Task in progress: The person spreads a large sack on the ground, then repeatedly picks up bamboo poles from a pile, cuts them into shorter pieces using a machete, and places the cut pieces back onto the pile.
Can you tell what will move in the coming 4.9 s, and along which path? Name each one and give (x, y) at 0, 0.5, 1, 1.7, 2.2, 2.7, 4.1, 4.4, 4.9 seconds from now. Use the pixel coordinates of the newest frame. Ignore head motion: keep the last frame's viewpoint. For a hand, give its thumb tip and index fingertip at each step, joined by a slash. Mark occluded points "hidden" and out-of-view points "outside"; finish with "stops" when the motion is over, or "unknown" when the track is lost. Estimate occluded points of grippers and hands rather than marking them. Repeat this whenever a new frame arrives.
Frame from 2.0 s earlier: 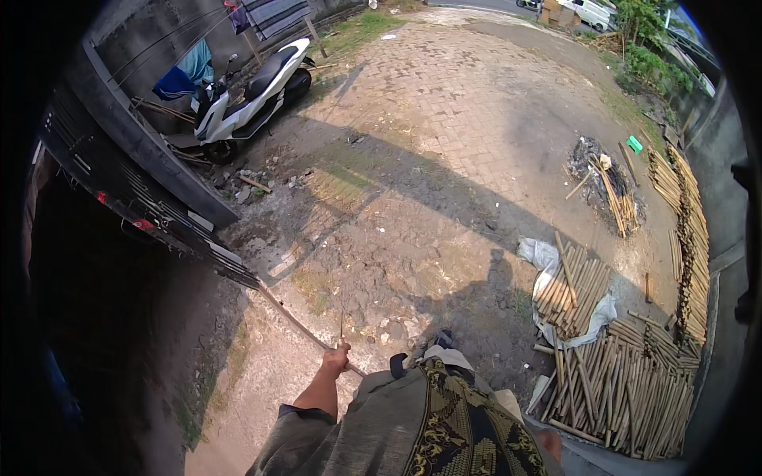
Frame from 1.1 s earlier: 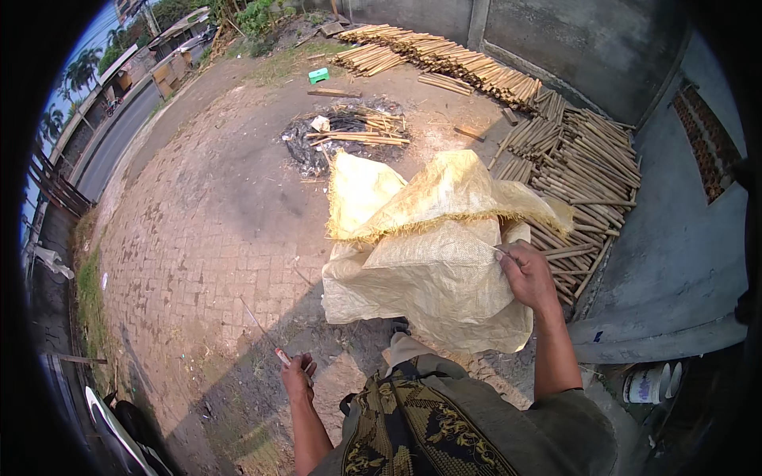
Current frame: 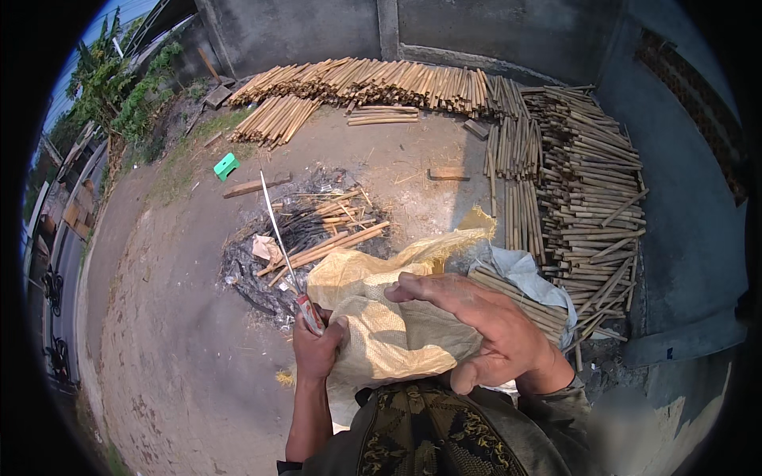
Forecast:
large woven sack with red and green stripes: (387, 315) (354, 238) (370, 192) (382, 155) (390, 125) (404, 124) (325, 112) (342, 111) (399, 78)
machete with red handle: (286, 252) (255, 129) (331, 51) (321, 32) (295, 49) (287, 53) hidden hidden outside
left hand: (344, 321)/(327, 316) (294, 171)/(282, 171) (335, 88)/(330, 81) (329, 58)/(321, 59) (308, 73)/(305, 76) (308, 75)/(306, 77) outside outside (305, 27)/(292, 31)
right hand: (444, 363)/(420, 302) (535, 81)/(400, 29) (500, 97)/(493, 110) (471, 48)/(468, 44) (448, 7)/(440, 4) (451, 1)/outside (469, 96)/(459, 88) (464, 70)/(464, 70) outside

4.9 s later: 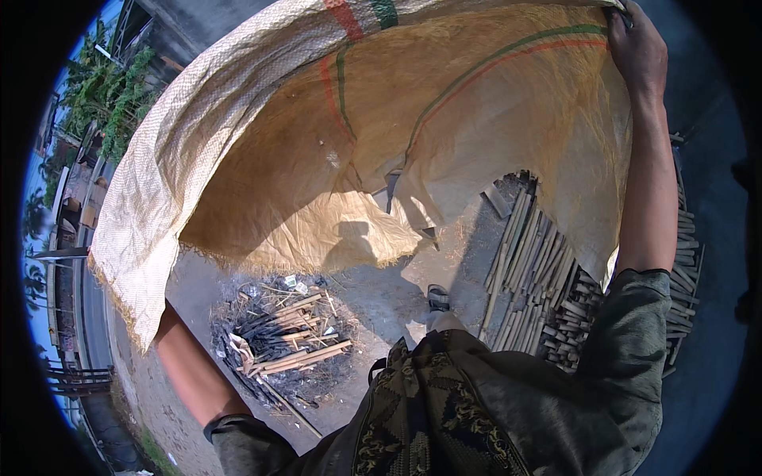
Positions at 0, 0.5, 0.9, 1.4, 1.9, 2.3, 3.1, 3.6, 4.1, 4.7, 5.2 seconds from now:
large woven sack with red and green stripes: (369, 131) (397, 205) (439, 247) (382, 285) (366, 307) (504, 271) stops
machete with red handle: (57, 255) (112, 302) (232, 373) (321, 380) (302, 402) (294, 410) (453, 331) (500, 340) (537, 346) (519, 330) (517, 328)
left hand: (122, 250)/(120, 237) (164, 285)/(167, 274) (254, 364)/(258, 357) (349, 390)/(344, 386) (323, 404)/(325, 407) (322, 418)/(318, 420) (454, 375)/(442, 370) (454, 411)/(453, 404) (429, 400)/(429, 404) (498, 292)/(497, 289) (496, 300)/(492, 300)
right hand: (612, 12)/outside (655, 365)/(666, 319) (397, 374)/(402, 363) (307, 368)/(313, 362) (449, 347)/(456, 344) (502, 366)/(509, 365) (479, 373)/(482, 374) (530, 374)/(531, 377) (532, 367)/(541, 361) (519, 352)/(527, 346) (601, 355)/(607, 366)

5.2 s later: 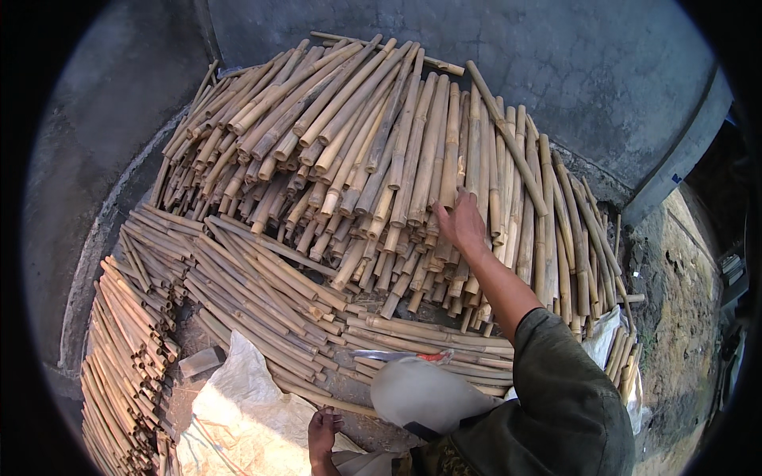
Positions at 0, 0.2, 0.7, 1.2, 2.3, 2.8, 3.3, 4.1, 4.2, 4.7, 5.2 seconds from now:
thick bamboo pole: (474, 143) (474, 143) (474, 143) (474, 143) (216, 236) outside outside hidden hidden hidden hidden
tan bamboo pole: (450, 145) (448, 151) (440, 193) (452, 160) (446, 170) stops
pale bamboo pole: (429, 149) (429, 149) (429, 149) (429, 149) (429, 149) (429, 149) (429, 149) (429, 149) (429, 151) (452, 153) (473, 152)
left hand: (327, 409)/(331, 410) (326, 395)/(330, 393) (328, 355)/(334, 354) (299, 404)/(307, 404) (300, 341)/(287, 326) (263, 458)/(265, 466) (290, 468)/(299, 472) (287, 420)/(289, 419) (291, 417)/(293, 416) (300, 421)/(301, 420) (299, 410)/(300, 409)
right hand: (439, 209)/(460, 192) (436, 205)/(441, 204) (418, 250)/(417, 258) (433, 208)/(451, 185) (331, 354)/(318, 336) (359, 276)/(350, 258) (442, 187)/(445, 175) (435, 194)/(450, 174) (420, 203)/(432, 180) (445, 185)/(444, 193) (463, 216)/(484, 198)

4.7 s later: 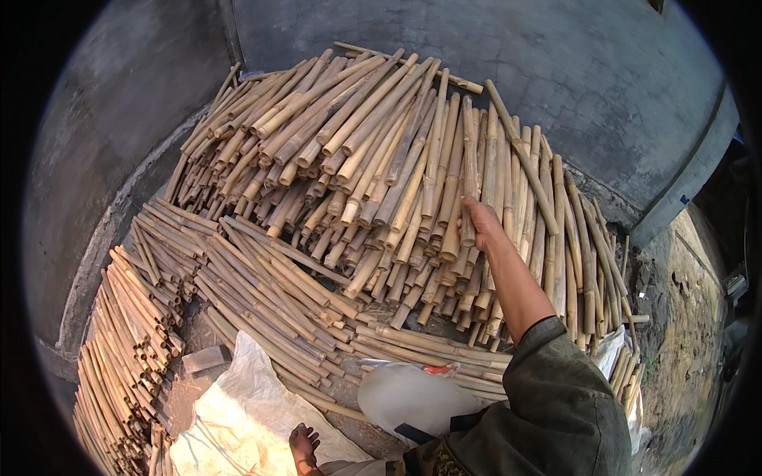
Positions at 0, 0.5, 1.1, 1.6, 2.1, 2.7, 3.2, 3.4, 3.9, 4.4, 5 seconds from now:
rectangular wooden block: (205, 359) (205, 359) (205, 359) (205, 359) (205, 359) (205, 359) (205, 359) (205, 359) (206, 358) (226, 376) (347, 409)
pale bamboo pole: (469, 170) (490, 170) (490, 170) (490, 170) (490, 170) hidden hidden hidden hidden hidden hidden
left hand: (301, 424)/(302, 424) (302, 414)/(302, 413) (304, 415)/(304, 414) (300, 423)/(302, 423) (299, 428)/(301, 426) (308, 432)/(311, 431) (316, 440)/(312, 448) (310, 428)/(300, 452) (315, 406)/(305, 447) (312, 404)/(302, 444) (323, 471)/outside
right hand: (461, 201)/(460, 209) (476, 233)/(497, 215) (485, 239)/(499, 223) (503, 240)/(514, 230) (513, 251)/(519, 251) (433, 336)/(429, 320) (373, 374)/(369, 363) (304, 365)/(299, 354) (229, 362)/(219, 339) (240, 368)/(242, 358) (366, 395)/(362, 386)

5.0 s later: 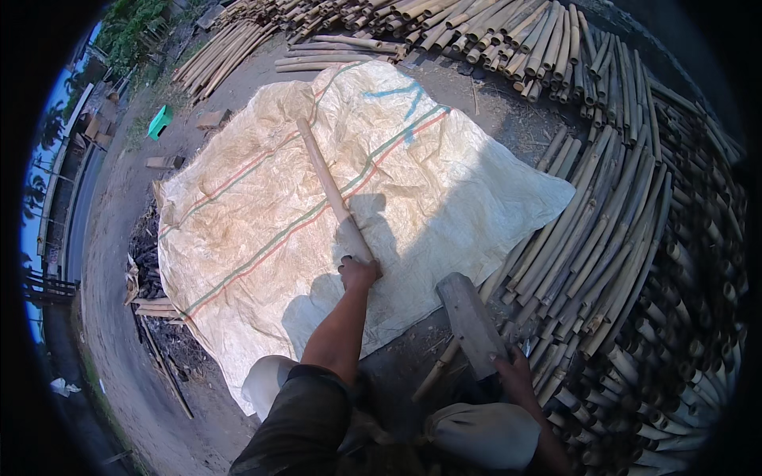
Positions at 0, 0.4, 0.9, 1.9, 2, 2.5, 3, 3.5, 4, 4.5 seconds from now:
machete with red handle: (526, 350) (526, 350) (514, 373) (432, 274) (398, 270) (431, 279) (430, 278) (437, 273) (435, 274) (395, 287)
thick bamboo pole: (335, 196) (321, 199) (280, 200) (274, 264) (280, 284) (285, 311) (282, 317) (286, 319) (282, 323) (283, 327)
rectangular wooden block: (473, 324) (434, 266) stops
left hand: (374, 260)/(355, 262) (364, 251)/(360, 247) (324, 196)/(297, 183) (81, 265)/(108, 234) (93, 286)/(120, 259) (114, 337)/(138, 310) (117, 363)/(134, 315) (119, 367)/(134, 318) (114, 365)/(122, 314) (113, 369)/(118, 316)
right hand: (493, 356)/(499, 344) (480, 332)/(497, 317) (496, 412)/(511, 406) (451, 332)/(457, 327) (430, 327)/(437, 323) (442, 327)/(449, 324) (443, 330)/(450, 323) (446, 323)/(452, 319) (442, 325)/(450, 321) (438, 327)/(445, 323)

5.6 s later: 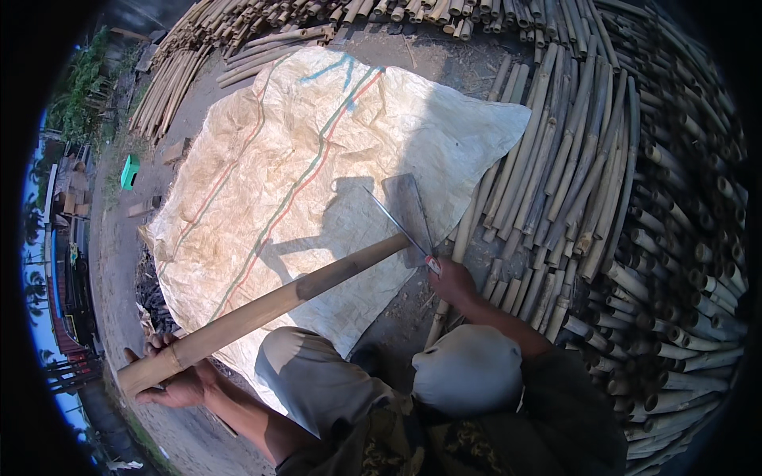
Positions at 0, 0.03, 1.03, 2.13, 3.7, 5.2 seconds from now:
thick bamboo pole: (268, 308) (266, 308) (237, 250) (275, 287) (275, 287) hidden
weathered bamboo pole: hidden hidden hidden (609, 190) (293, 254) hidden
gray bamboo pole: hidden hidden hidden (718, 319) (718, 319) (732, 356)
left hand: (139, 399)/(129, 344) (139, 400)/(128, 344) (247, 250)/(236, 237) (346, 199)/(347, 199) (333, 281)/(320, 282) (393, 166)/(398, 163)
right hand: (426, 276)/(434, 271) (425, 276)/(432, 271) (434, 266)/(440, 262) (585, 232)/(595, 235) (594, 254)/(600, 247) (719, 328)/(707, 319)

